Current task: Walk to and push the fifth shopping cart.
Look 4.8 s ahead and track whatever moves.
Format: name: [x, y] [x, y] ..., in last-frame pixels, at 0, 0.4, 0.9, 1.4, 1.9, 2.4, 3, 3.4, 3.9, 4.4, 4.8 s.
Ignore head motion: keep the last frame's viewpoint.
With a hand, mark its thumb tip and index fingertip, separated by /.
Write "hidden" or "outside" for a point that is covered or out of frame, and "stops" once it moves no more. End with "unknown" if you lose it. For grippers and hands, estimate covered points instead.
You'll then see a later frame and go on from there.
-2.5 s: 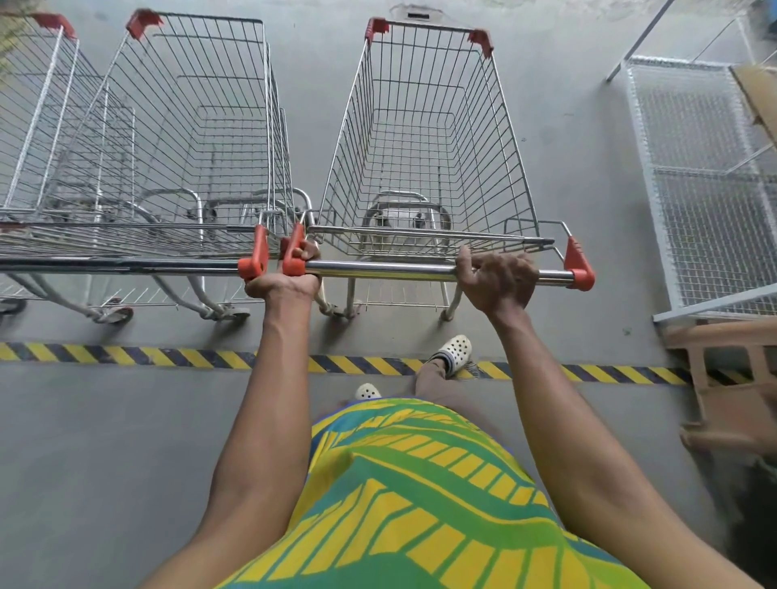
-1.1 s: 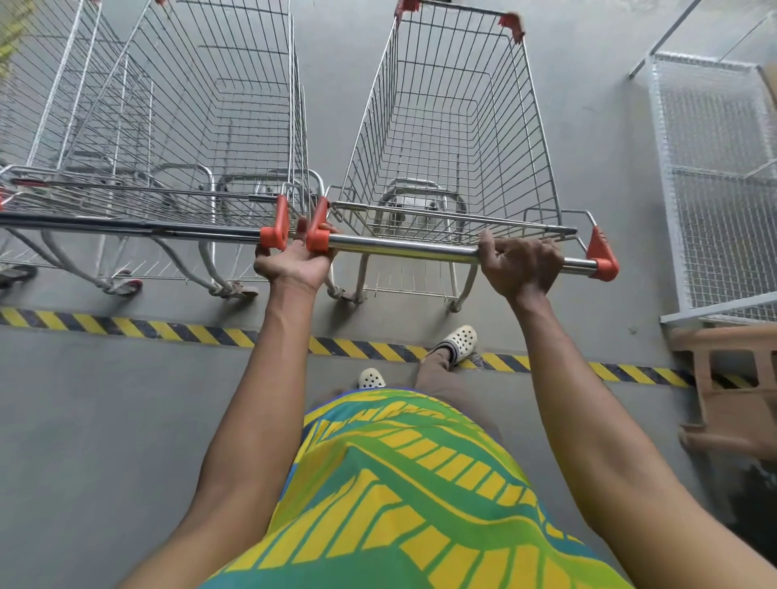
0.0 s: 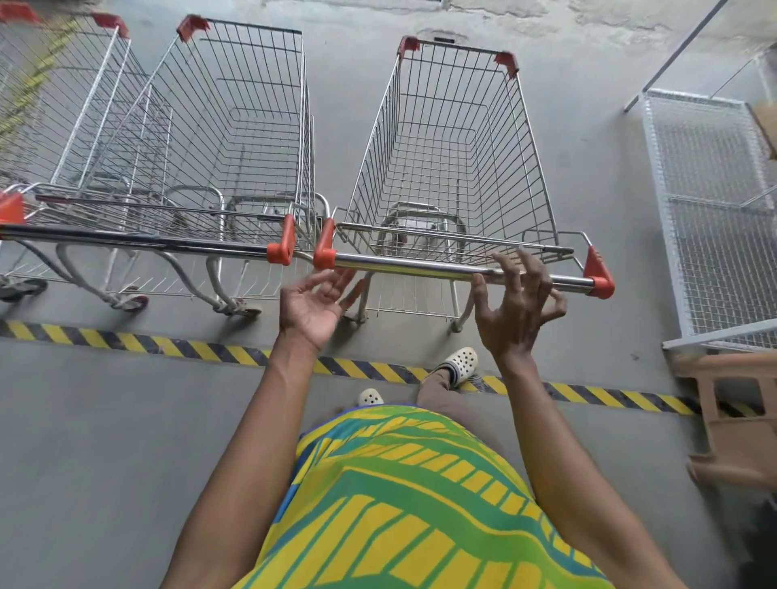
left hand: [335, 276]/[338, 261] [351, 258]/[351, 256] [351, 256]/[352, 254] [330, 260]/[342, 259] [254, 270]/[294, 232] [361, 255]/[352, 248] [403, 267]/[395, 261] [402, 264]/[393, 260] [403, 263]/[394, 259] [400, 265]/[394, 258] [393, 264]/[389, 260]
right hand: [480, 278]/[497, 258] [495, 270]/[515, 250] [496, 269]/[515, 249] [505, 272]/[524, 247] [507, 286]/[513, 263] [508, 284]/[513, 265] [519, 275]/[533, 254] [519, 271]/[529, 253] [519, 269]/[524, 263] [520, 271]/[524, 267] [516, 276]/[521, 269]

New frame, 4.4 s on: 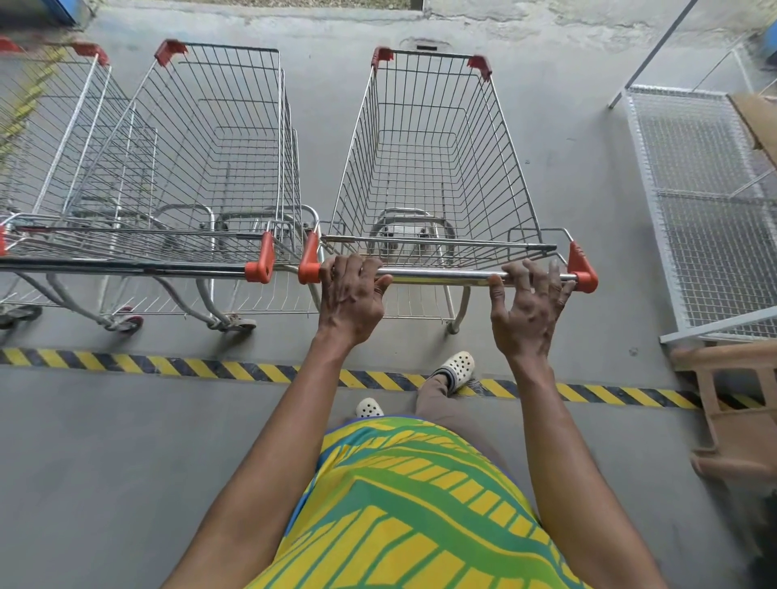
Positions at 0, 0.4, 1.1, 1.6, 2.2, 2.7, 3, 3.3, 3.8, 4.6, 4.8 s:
left hand: [378, 277]/[373, 269] [371, 276]/[369, 272] [307, 286]/[314, 284] [302, 276]/[323, 258] [313, 279]/[328, 261] [316, 279]/[330, 260] [296, 281]/[328, 264] [292, 280]/[326, 266] [265, 297]/[301, 275] [257, 268]/[289, 255] [266, 297]/[305, 274]
right hand: [499, 277]/[504, 272] [495, 282]/[501, 275] [506, 270]/[516, 256] [487, 273]/[496, 259] [490, 263]/[501, 244] stops

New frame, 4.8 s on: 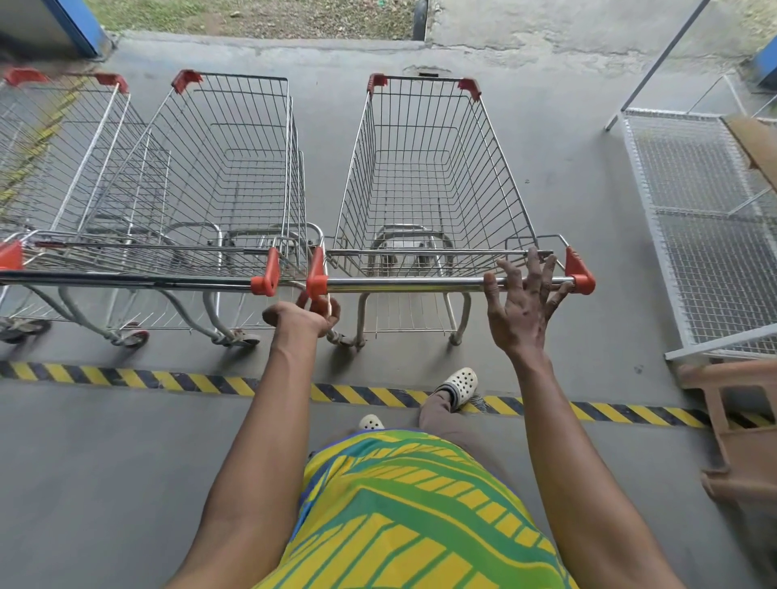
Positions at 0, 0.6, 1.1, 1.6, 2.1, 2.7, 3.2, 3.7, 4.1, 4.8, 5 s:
wire shopping cart with two red front corners: [426, 196] [428, 196] [427, 194] [430, 197] [432, 195] [451, 145] stops
wire shopping cart with one red front corner: [218, 192] [218, 192] [218, 192] [218, 192] [218, 192] [218, 192] [218, 192] [221, 200] [213, 194] [232, 160] [229, 139]
left hand: [270, 309]/[309, 288] [341, 289]/[341, 287] [334, 287]/[339, 289] [332, 295]/[341, 302] [371, 256]/[364, 278] [405, 169]/[387, 205] [217, 243]/[231, 242] [95, 268]/[111, 272] [71, 277]/[86, 282] [122, 234]/[122, 233] [128, 204]/[130, 206]
right hand: [491, 277]/[498, 263] [482, 287]/[490, 276] [476, 286]/[484, 277] [481, 290]/[488, 283] [484, 286]/[496, 284] [480, 193]/[488, 202] [247, 246]/[260, 232] [151, 291]/[168, 275] [99, 278]/[150, 285] [131, 226]/[182, 240] [144, 195]/[191, 211]

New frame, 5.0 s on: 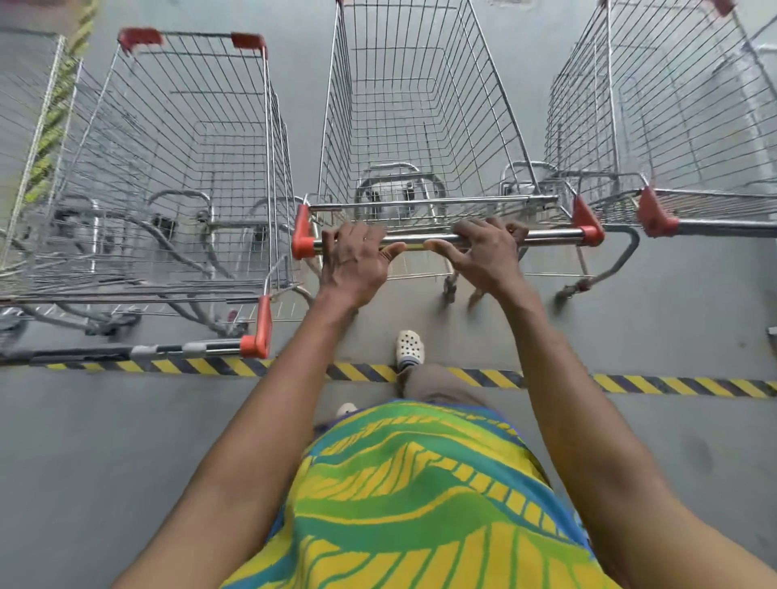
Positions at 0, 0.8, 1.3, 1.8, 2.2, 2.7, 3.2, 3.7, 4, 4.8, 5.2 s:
wire shopping cart with one red front corner: [415, 128] [401, 80] [415, 128] [421, 157] [421, 164] [421, 175] [421, 183] [419, 174] [420, 180] [424, 196] [425, 199]
left hand: [395, 244]/[376, 239] [388, 160]/[371, 174] [388, 231]/[372, 234] [389, 278]/[371, 276] [393, 293]/[374, 288] [396, 310]/[375, 310] [395, 320]/[374, 320] [398, 306]/[375, 309] [402, 319]/[380, 316] [396, 346]/[373, 336] [396, 349]/[371, 339]
right hand: [432, 240]/[453, 245] [418, 154]/[436, 168] [421, 231]/[444, 240] [423, 279]/[446, 281] [427, 295]/[448, 295] [430, 315]/[453, 312] [429, 326]/[454, 324] [431, 312]/[456, 315] [434, 322]/[456, 321] [428, 346]/[453, 341] [427, 347]/[454, 349]

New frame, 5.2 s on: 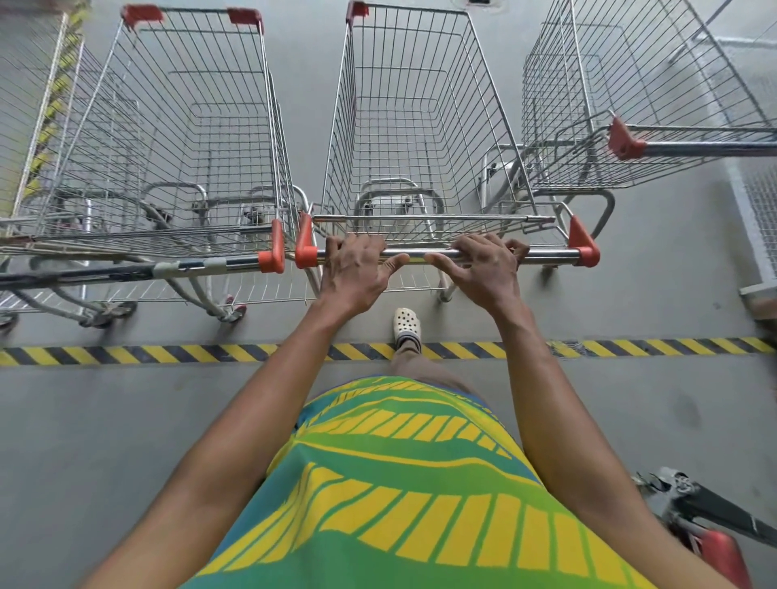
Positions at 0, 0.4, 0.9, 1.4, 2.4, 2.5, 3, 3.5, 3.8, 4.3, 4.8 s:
left hand: [404, 255]/[378, 260] [405, 255]/[383, 257] [402, 255]/[388, 255] [284, 269]/[300, 247] [272, 258]/[287, 222] [274, 258]/[287, 220] [276, 257]/[290, 222] [347, 287]/[356, 286] [397, 262]/[384, 244] stops
right hand: [432, 253]/[455, 262] [435, 253]/[460, 263] [436, 255]/[461, 262] [436, 254]/[458, 262] [439, 250]/[460, 260] [438, 249]/[459, 260] [439, 251]/[455, 253] [441, 241]/[450, 243] [452, 243]/[463, 252] [458, 241]/[470, 253] [459, 240]/[471, 250]

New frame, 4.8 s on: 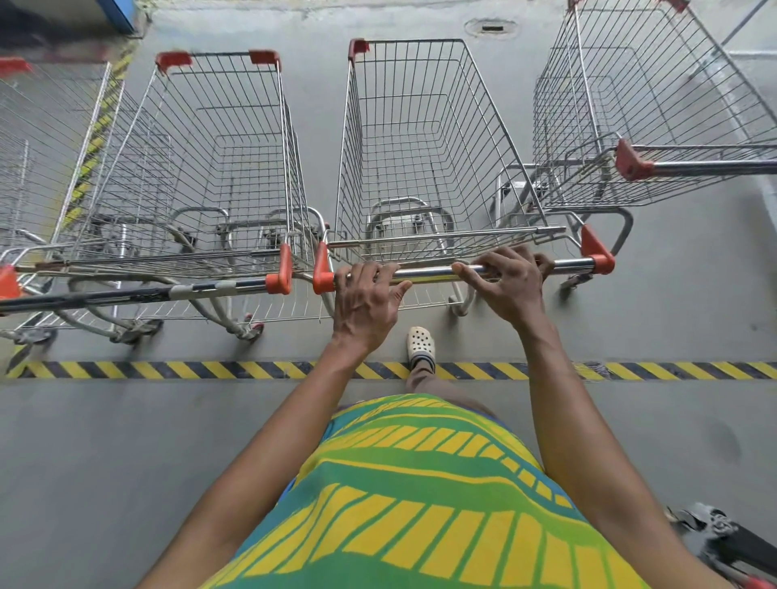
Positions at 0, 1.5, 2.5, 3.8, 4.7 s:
wire shopping cart with two red front corners: [635, 117] [635, 117] [635, 117] [756, 82] [728, 49]
left hand: [402, 282]/[388, 269] [391, 284]/[387, 263] [449, 305]/[435, 268] [746, 158]/[712, 150] [731, 132]/[692, 141]
right hand: [459, 264]/[473, 273] [458, 264]/[469, 257] [465, 299]/[474, 282] outside [775, 132]/[769, 144]

